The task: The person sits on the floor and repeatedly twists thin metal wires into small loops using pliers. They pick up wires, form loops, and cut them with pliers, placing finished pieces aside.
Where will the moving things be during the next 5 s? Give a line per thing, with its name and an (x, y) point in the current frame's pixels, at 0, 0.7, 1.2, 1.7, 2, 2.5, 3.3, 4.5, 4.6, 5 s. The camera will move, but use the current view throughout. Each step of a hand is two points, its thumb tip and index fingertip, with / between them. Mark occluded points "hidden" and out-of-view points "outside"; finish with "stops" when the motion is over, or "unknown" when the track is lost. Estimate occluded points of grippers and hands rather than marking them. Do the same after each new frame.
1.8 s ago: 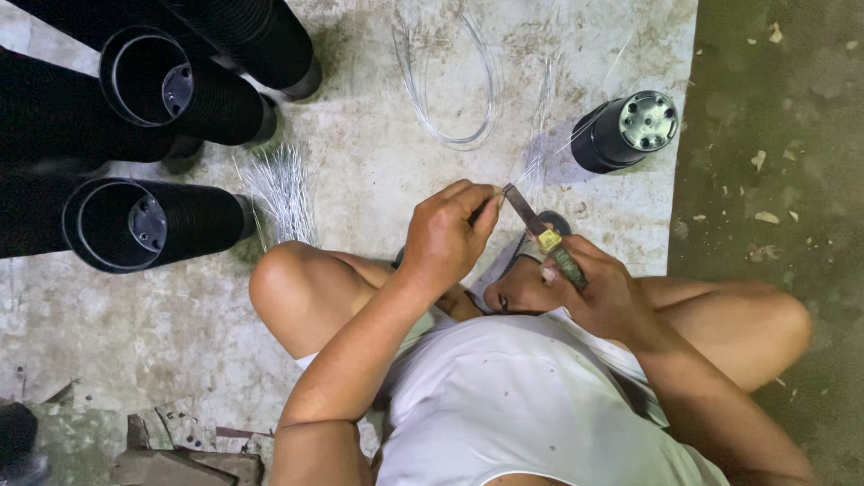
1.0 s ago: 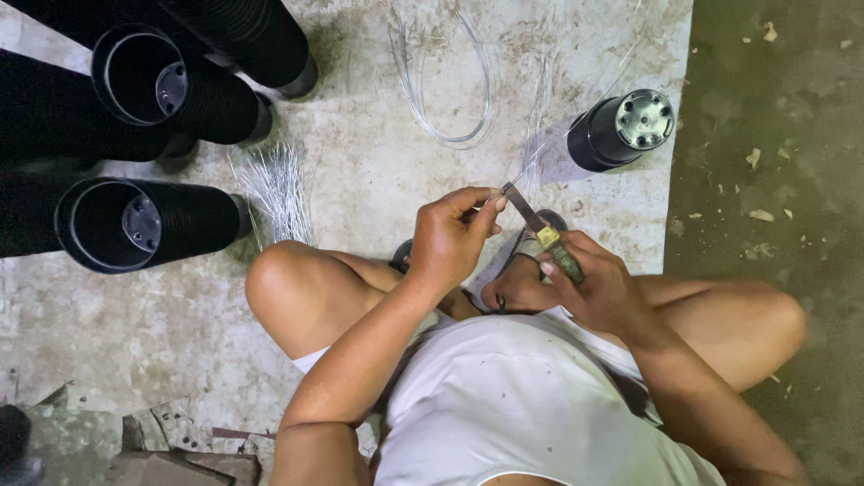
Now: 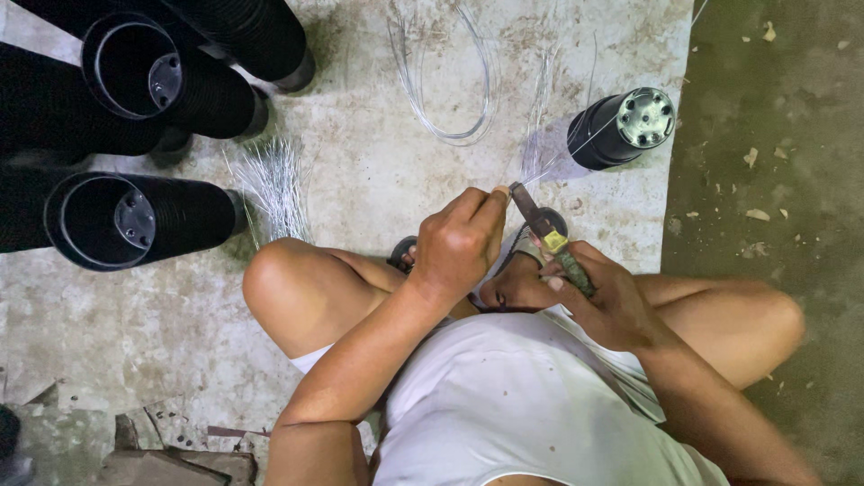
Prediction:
pliers with yellow and pink handles: (552, 240) (554, 239) (557, 242) (558, 245) (557, 244) (559, 246) (563, 226) (658, 121) stops
twisted multi-strand wire hanger: (553, 163) (554, 158) (557, 158) (558, 163) (555, 165) (556, 160) (559, 152) (589, 175) (594, 172) (605, 179)
left hand: (499, 209)/(505, 192) (508, 199)/(506, 200) (509, 201)/(509, 204) (507, 200)/(511, 206) (507, 199)/(510, 207) (505, 198)/(511, 208) (504, 204)/(516, 207) (525, 219)/(527, 207) (529, 220)/(529, 208) (531, 224)/(533, 212)
right hand: (552, 284)/(548, 274) (552, 283)/(539, 266) (554, 280)/(547, 276) (554, 284)/(539, 267) (555, 280)/(540, 262) (556, 279)/(549, 272) (557, 261)/(548, 249) (550, 209)/(538, 199) (548, 202)/(538, 204) (552, 207)/(537, 216)

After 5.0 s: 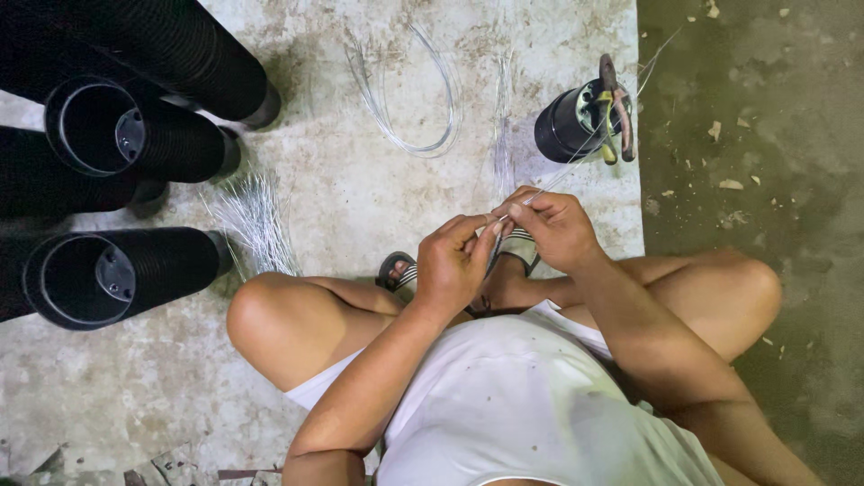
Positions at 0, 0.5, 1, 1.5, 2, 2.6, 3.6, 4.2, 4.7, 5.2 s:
twisted multi-strand wire hanger: (556, 175) (558, 164) (537, 165) (463, 181) (198, 290) (240, 275) hidden hidden hidden hidden
long curved silver wire: hidden hidden hidden hidden hidden hidden (454, 162) (481, 196) (489, 276) (469, 287)
left hand: (491, 230)/(491, 218) (495, 227)/(492, 218) (479, 233)/(478, 229) (424, 253)/(421, 246) (275, 234)/(272, 228) (251, 290)/(246, 295) (386, 206)/(381, 187) (391, 211)/(383, 192) (370, 179)/(362, 158) (387, 160)/(404, 145)
right hand: (513, 209)/(500, 220) (511, 199)/(500, 204) (513, 188)/(501, 185) (460, 193)/(453, 201) (459, 201)/(450, 202) (473, 232)/(471, 234) (454, 164)/(459, 172) (495, 174)/(491, 166) (531, 227)/(524, 214) (541, 234)/(532, 212)

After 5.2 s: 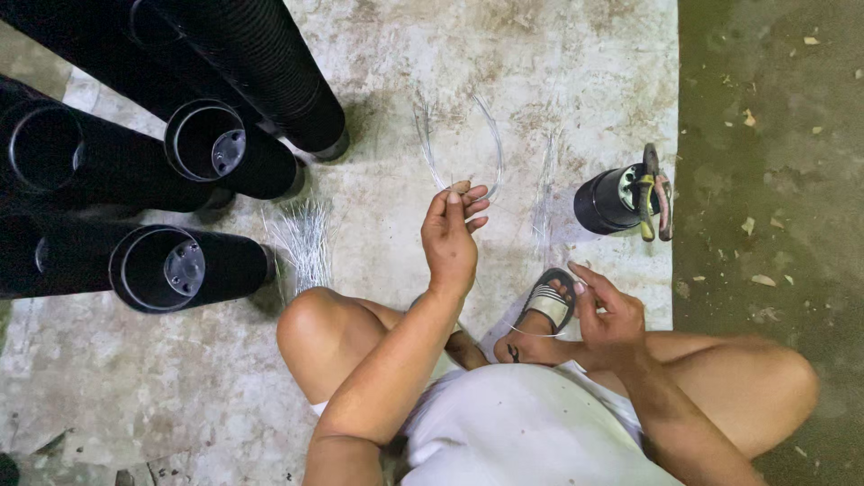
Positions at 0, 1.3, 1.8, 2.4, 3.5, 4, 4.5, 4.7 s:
long curved silver wire: (506, 324) (527, 220) (483, 266) (482, 250) (504, 251) (504, 224) (515, 243) (514, 242)
left hand: (454, 196)/(470, 187) (519, 231)/(522, 219) (476, 196)/(489, 192) (448, 192)/(463, 188) (399, 211)/(411, 209) (544, 268)/(546, 252) (541, 265)/(537, 258) (537, 262)/(536, 261)
right hand: (580, 287)/(574, 265) (534, 220)/(538, 207) (506, 261)/(501, 242) (499, 266)/(500, 263) (589, 281)/(592, 277) (564, 258)/(564, 258) (545, 269)/(543, 270) (544, 273)/(538, 270)

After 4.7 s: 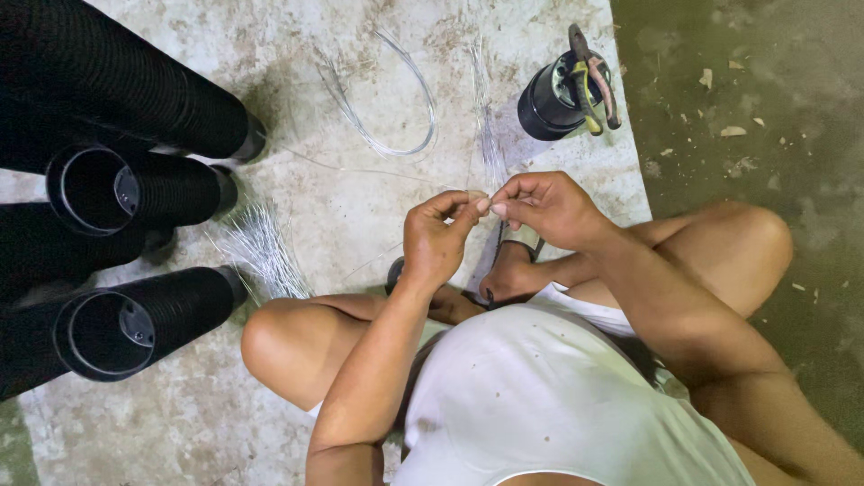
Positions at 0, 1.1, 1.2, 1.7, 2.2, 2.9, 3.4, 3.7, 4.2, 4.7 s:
long curved silver wire: (456, 189) (481, 191) (482, 190) (497, 231) (501, 239) (491, 233) (494, 242) (496, 231) (479, 205) (496, 214)
left hand: (484, 203)/(485, 201) (492, 214)/(485, 222) (493, 217)/(487, 228) (493, 233)/(491, 239) (492, 245)/(492, 243) (484, 239)/(484, 230) (486, 254)/(490, 241) (489, 234)/(488, 239) (479, 210)/(458, 191) (481, 227)/(491, 212)
right hand: (500, 209)/(493, 208) (502, 223)/(499, 220) (510, 225)/(510, 220) (517, 234)/(506, 238) (515, 248)/(507, 242) (523, 239)/(509, 239) (506, 244)/(506, 247) (509, 237)/(503, 232) (512, 195)/(510, 202) (522, 206)/(535, 221)

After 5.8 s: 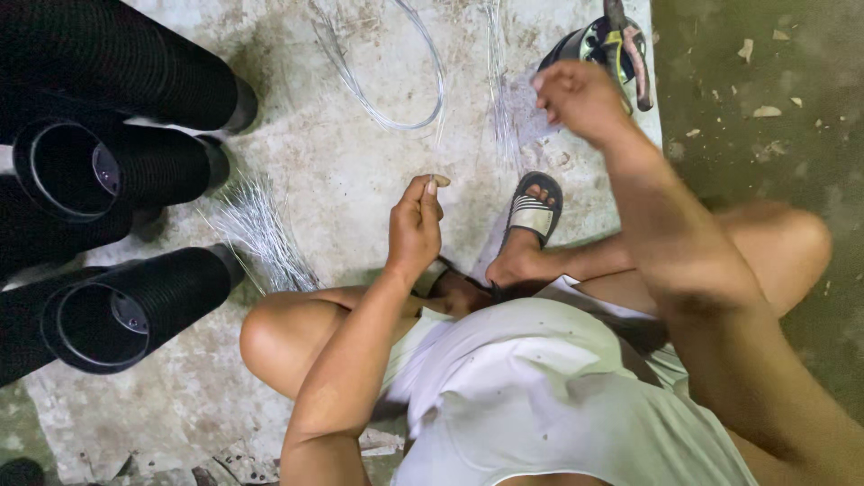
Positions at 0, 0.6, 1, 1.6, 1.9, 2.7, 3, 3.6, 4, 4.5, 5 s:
long curved silver wire: (436, 169) (426, 159) (432, 153) (435, 133) (444, 135) (462, 132) (459, 142) (461, 151) (456, 156) (488, 146) (539, 139)
straight silver wire: hidden hidden (500, 121) (506, 117) (508, 122) (471, 114) (461, 133) (461, 139) (455, 145) (492, 140) (545, 137)
left hand: (433, 184)/(446, 183) (429, 180)/(445, 174) (435, 182)/(443, 167) (435, 172)/(438, 153) (443, 172)/(447, 152) (459, 177)/(473, 163) (455, 173)/(472, 161) (458, 171)/(475, 161) (455, 171)/(472, 166) (469, 193)/(484, 193) (479, 205)/(490, 204)
right hand: (542, 88)/(537, 89) (485, 161)/(495, 168) (480, 177)/(480, 184) (518, 212)/(513, 205) (518, 217)/(515, 211) (472, 206)/(469, 207) (465, 209)/(466, 211) (466, 207)/(468, 210) (464, 208)/(462, 213) (573, 99)/(559, 83) (602, 87)/(595, 100)

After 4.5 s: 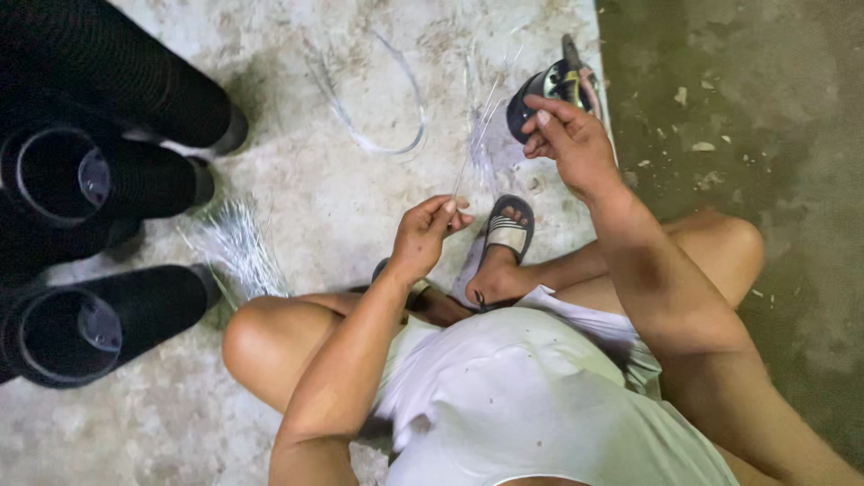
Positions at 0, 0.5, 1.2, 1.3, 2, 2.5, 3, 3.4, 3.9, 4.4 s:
long curved silver wire: (468, 162) (515, 154) (497, 184) (500, 184) (477, 194) (499, 180) (496, 184) (492, 183) (481, 185) (492, 205)
straight silver wire: (473, 157) (520, 151) (497, 184) (500, 184) (477, 194) (499, 180) (496, 184) (492, 183) (481, 185) (492, 205)
left hand: (453, 205)/(466, 205) (462, 214)/(472, 214) (505, 193)/(503, 184) (503, 194)/(507, 185) (472, 204)/(476, 202) (496, 186)/(497, 177) (491, 191)/(491, 181) (480, 192)/(482, 187) (478, 184)/(477, 176) (485, 215)/(490, 208)
right hand: (543, 118)/(530, 106) (567, 108)/(562, 120) (505, 179)/(499, 185) (507, 181)/(501, 189) (478, 193)/(476, 196) (503, 178)/(505, 185) (525, 162)/(520, 157) (511, 183)/(515, 177) (485, 196)/(487, 191) (507, 193)/(504, 188)

